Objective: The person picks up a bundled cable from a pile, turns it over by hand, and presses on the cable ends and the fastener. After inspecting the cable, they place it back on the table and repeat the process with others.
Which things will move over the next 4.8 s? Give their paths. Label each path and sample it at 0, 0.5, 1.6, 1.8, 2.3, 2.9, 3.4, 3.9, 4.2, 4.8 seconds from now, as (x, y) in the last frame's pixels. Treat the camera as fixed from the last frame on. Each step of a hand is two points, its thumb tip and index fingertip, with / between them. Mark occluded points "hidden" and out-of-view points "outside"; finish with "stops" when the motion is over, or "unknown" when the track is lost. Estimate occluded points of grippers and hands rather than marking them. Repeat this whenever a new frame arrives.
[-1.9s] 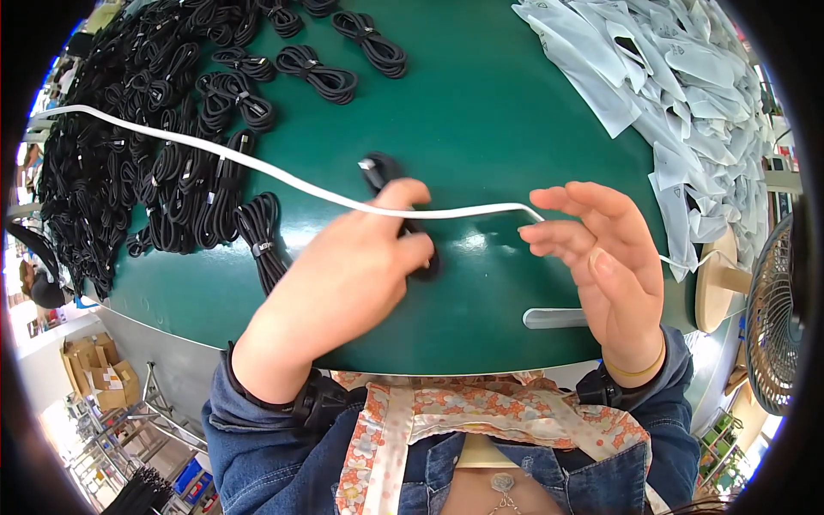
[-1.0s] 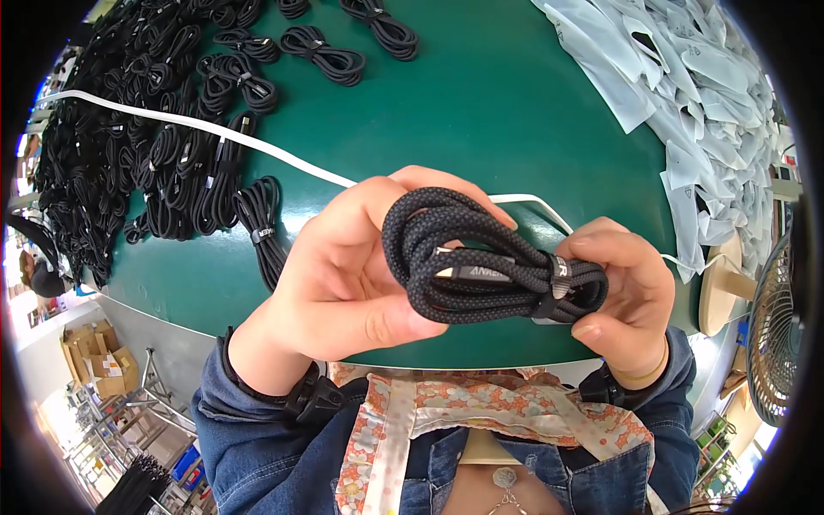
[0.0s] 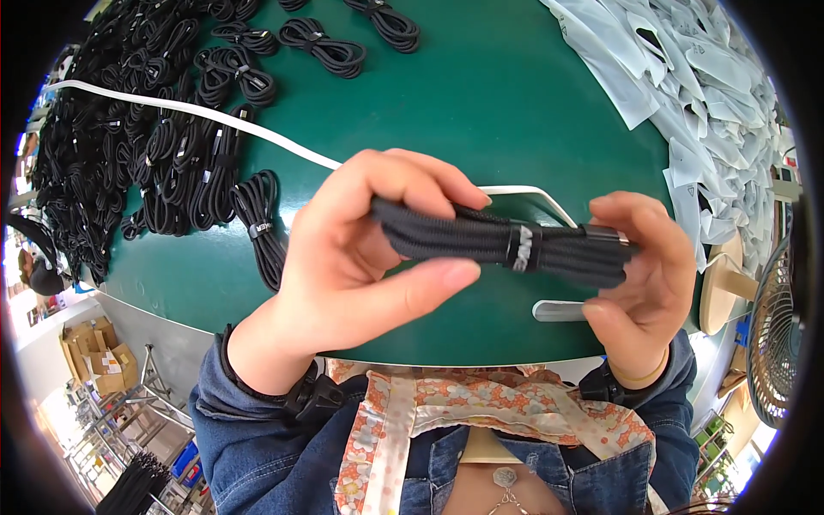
bundled black braided cable: (505, 245) (524, 265) outside hidden hidden hidden hidden hidden hidden hidden
bundled black braided cable: (260, 227) (260, 227) (250, 225) (341, 263) (569, 266) (563, 238) (562, 241) (550, 239) (534, 230) (539, 240)
left hand: (460, 279)/(442, 200) (472, 316)/(476, 236) (280, 245)/(266, 234) (329, 290)/(324, 259) (512, 280)/(534, 203) (506, 294)/(500, 180) (517, 274)/(499, 171) (529, 281)/(496, 112) (520, 306)/(494, 111) (514, 318)/(515, 164)
right hand: (582, 299)/(636, 211) (586, 305)/(631, 206) (647, 202)/(617, 134) (605, 235)/(575, 167) (631, 295)/(603, 191) (640, 333)/(631, 166) (660, 342)/(629, 175) (638, 298)/(626, 192) (588, 308)/(645, 202) (584, 306)/(643, 188)

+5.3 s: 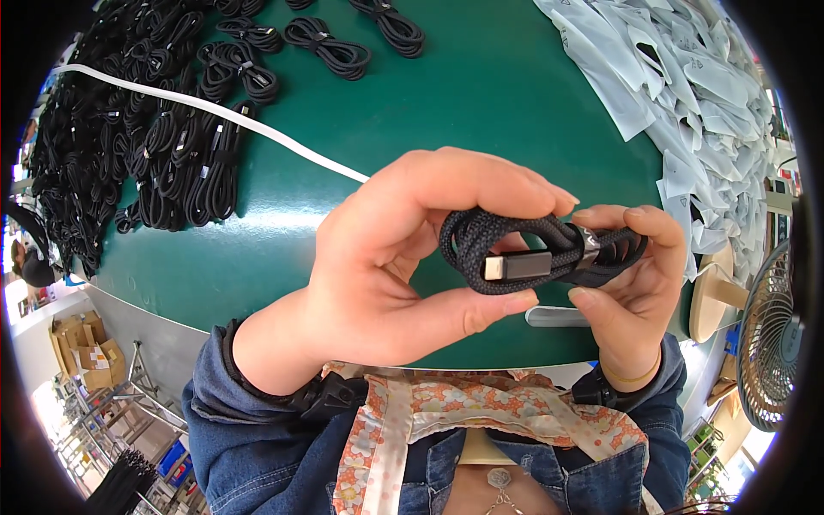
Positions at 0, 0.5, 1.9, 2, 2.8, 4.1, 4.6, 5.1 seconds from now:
bundled black braided cable: (541, 250) (538, 256) outside outside outside outside hidden hidden
bundled black braided cable: (225, 162) (225, 162) (516, 274) (516, 258) (553, 251) (509, 346) outside outside
bundled black braided cable: (256, 76) (256, 76) (256, 76) (256, 76) (256, 76) (256, 76) (246, 71) (393, 129)
left hand: (513, 313)/(530, 188) (510, 314)/(540, 198) (490, 323)/(497, 273) (488, 288)/(479, 219) (488, 305)/(493, 171) (415, 304)/(423, 300) (300, 121)/(286, 103) (384, 224)/(386, 194)
right hand: (577, 301)/(632, 206) (570, 300)/(620, 213) (578, 295)/(533, 243) (583, 294)/(535, 243) (662, 248)/(581, 240) (545, 336)/(515, 290) (575, 271)/(574, 183) (586, 263)/(568, 215)

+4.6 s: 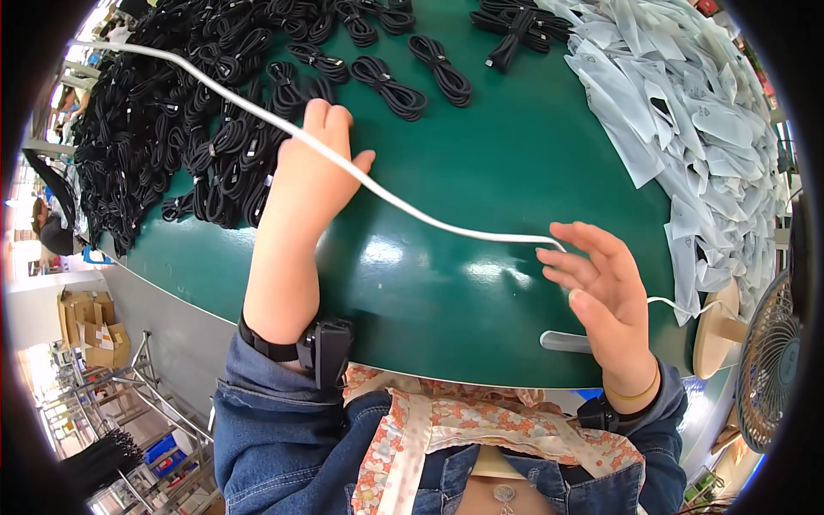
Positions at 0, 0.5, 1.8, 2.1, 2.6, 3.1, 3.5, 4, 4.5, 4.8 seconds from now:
bundled black braided cable: (315, 97) (446, 166) (541, 272) (540, 276) (539, 280) (546, 289) (501, 367) (526, 39) stops
bundled black braided cable: (388, 88) (388, 88) (388, 88) (388, 88) (388, 88) (388, 88) (388, 88) (391, 118) (543, 335) (553, 288)
left hand: (363, 150)/(352, 133) (427, 248)/(433, 222) (510, 304)/(524, 202) (531, 277)/(506, 201) (528, 279)/(498, 207) (513, 305)/(517, 245) (434, 330)/(465, 289) (415, 160)/(410, 139) (514, 314)/(512, 309) (501, 262)/(518, 251)
right hand: (584, 293)/(586, 222) (593, 287)/(581, 248) (647, 285)/(591, 245) (655, 291)/(594, 228) (636, 320)/(588, 246) (630, 271)/(585, 242) (561, 350)/(530, 329) (640, 270)/(580, 239) (591, 329)/(555, 291) (603, 307)/(565, 276)

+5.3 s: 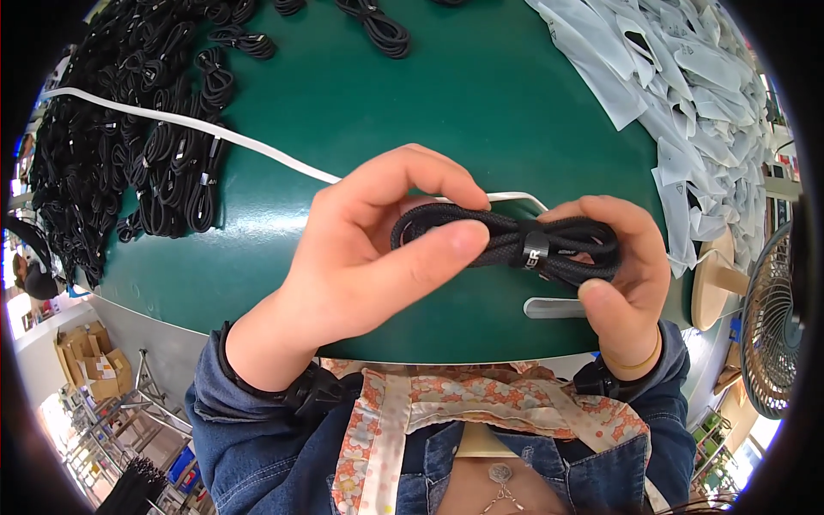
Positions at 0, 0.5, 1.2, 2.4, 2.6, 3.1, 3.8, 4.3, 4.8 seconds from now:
bundled black braided cable: (509, 245) (506, 254) (507, 220) (490, 272) (486, 10) stops
bundled black braided cable: (377, 24) (377, 24) (377, 24) (377, 24) (377, 24) (377, 24) (377, 24) (428, 345) (514, 262)
bundled black braided cable: hidden hidden hidden hidden hidden hidden (312, 37) (270, 105) (270, 105)
bundled black braided cable: hidden hidden hidden hidden hidden hidden (272, 39) (275, 66) (275, 66)
left hand: (484, 261)/(474, 195) (484, 268)/(478, 224) (483, 268)/(463, 161) (298, 192)/(287, 209) (284, 206)/(269, 212) outside (302, 85)/(315, 47) (376, 327)/(399, 308) (491, 299)/(521, 221)
right hand: (578, 287)/(579, 203) (599, 292)/(582, 218) (592, 293)/(581, 206) (556, 285)/(530, 212) (650, 222)/(643, 124) (598, 253)/(599, 149) (568, 247)/(558, 170) (567, 253)/(546, 201) (602, 283)/(600, 211)

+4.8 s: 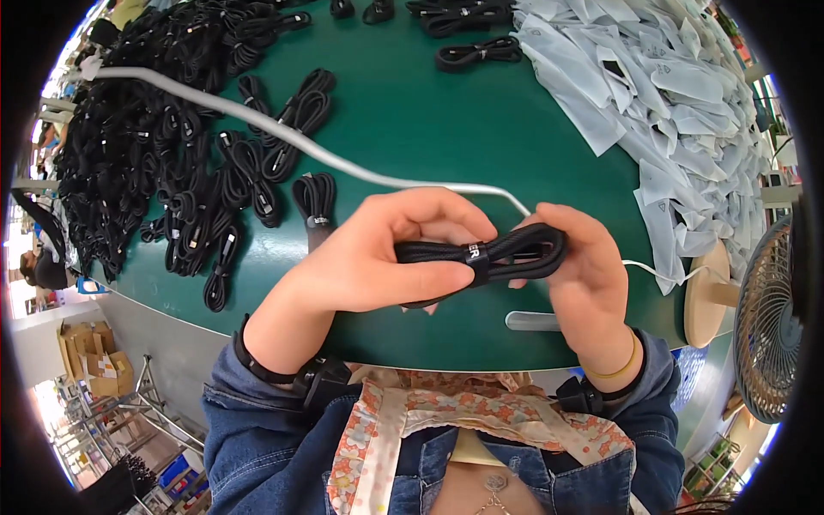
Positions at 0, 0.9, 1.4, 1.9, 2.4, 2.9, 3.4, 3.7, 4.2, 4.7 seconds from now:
bundled black braided cable: (479, 260) (479, 233) (458, 218) (473, 229) (474, 225) (460, 347) (358, 23) stops
bundled black braided cable: (315, 209) (315, 209) (315, 209) (315, 209) (315, 209) (320, 227) (420, 292) (441, 253) (452, 245) (464, 248)
left hand: (461, 291)/(488, 230) (465, 289)/(460, 163) (426, 206)/(427, 144) (466, 271)/(458, 164) (466, 258)/(461, 179) (342, 230)/(324, 192) (403, 299)/(430, 267) (450, 312)/(468, 236) (459, 298)/(446, 199) (456, 294)/(438, 207)
right hand: (562, 281)/(555, 219) (584, 265)/(574, 192) (570, 294)/(547, 231) (571, 293)/(529, 238) (566, 294)/(548, 230) (511, 325)/(504, 326) (559, 261)/(535, 204) (529, 308)/(499, 246) (536, 320)/(535, 232) (561, 302)/(547, 238)

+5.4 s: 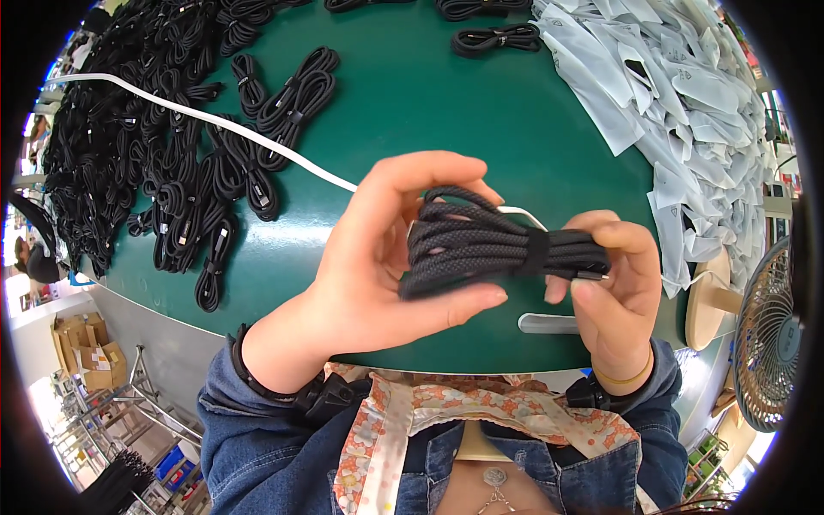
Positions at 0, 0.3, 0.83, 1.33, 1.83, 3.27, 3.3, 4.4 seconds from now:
bundled black braided cable: (505, 247) (509, 257) (482, 327) (479, 26) stops
bundled black braided cable: (296, 118) (296, 118) (296, 118) (402, 163) (491, 279) (501, 258) (502, 257) (520, 355)
bundled black braided cable: (301, 80) (301, 80) (301, 80) (344, 106) (509, 230) stops
left hand: (496, 291)/(475, 174) (468, 281)/(482, 218) (391, 228)/(372, 236) (375, 203)/(381, 157) (449, 290)/(472, 223) (457, 311)/(471, 175) (455, 308)/(469, 173) (474, 258)/(460, 263)
right hand: (586, 296)/(591, 227) (581, 291)/(592, 215) (515, 318)/(497, 283) (565, 271)/(552, 224) (545, 333)/(517, 266) (633, 280)/(549, 242) (636, 281)/(549, 242) (572, 334)/(536, 273)

